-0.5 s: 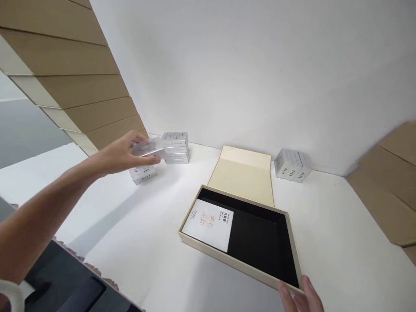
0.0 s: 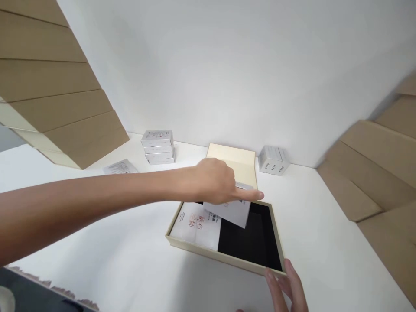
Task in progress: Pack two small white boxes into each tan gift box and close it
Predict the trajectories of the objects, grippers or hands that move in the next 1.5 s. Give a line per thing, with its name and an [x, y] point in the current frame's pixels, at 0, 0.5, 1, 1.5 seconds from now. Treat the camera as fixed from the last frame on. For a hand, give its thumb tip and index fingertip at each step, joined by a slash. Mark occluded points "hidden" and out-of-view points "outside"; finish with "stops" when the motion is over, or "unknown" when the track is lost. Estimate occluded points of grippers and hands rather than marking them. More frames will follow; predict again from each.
small white box: [231, 206] [247, 239] stops
left hand: [260, 197]/[219, 197] [254, 217]/[241, 216] [239, 232]/[243, 223] [203, 269]/[219, 226]

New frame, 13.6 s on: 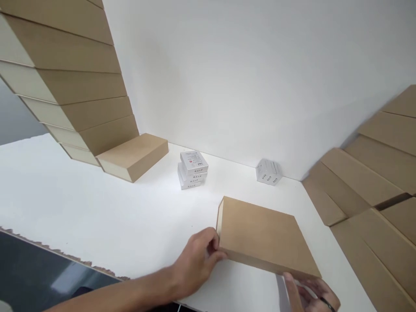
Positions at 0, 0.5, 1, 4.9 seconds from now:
tan gift box: [263, 237] [278, 231] [277, 237] hidden
small white box: [194, 173] [194, 173] [194, 173] [247, 257]
left hand: [222, 260]/[215, 256] [263, 202]/[253, 184] [246, 200]/[238, 198] [271, 247]/[257, 227]

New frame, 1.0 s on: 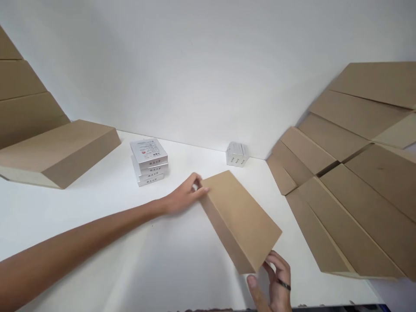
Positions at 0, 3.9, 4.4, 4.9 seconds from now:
tan gift box: [239, 220] hidden hidden [230, 232]
small white box: [150, 166] [208, 249] [203, 244] [203, 244]
small white box: [150, 173] [150, 173] [154, 165] [199, 190]
left hand: [210, 189]/[204, 188] [231, 233]/[220, 215] [163, 175]/[152, 160] [209, 207]/[206, 173]

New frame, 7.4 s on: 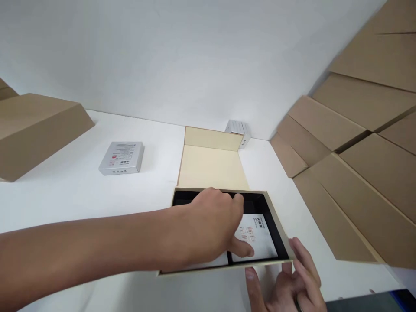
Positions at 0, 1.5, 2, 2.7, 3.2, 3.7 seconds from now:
tan gift box: [224, 221] hidden hidden [241, 217] [218, 219] [218, 219]
small white box: [211, 257] [211, 257] [211, 257] [210, 246] [208, 238] [210, 241]
small white box: [122, 158] [119, 159] [113, 180] [273, 236] [273, 247] [244, 241]
left hand: [253, 258]/[233, 221] [124, 163]/[95, 136] [97, 202]/[99, 171] [288, 232]/[268, 190] [211, 286]/[218, 222] [202, 285]/[214, 237]

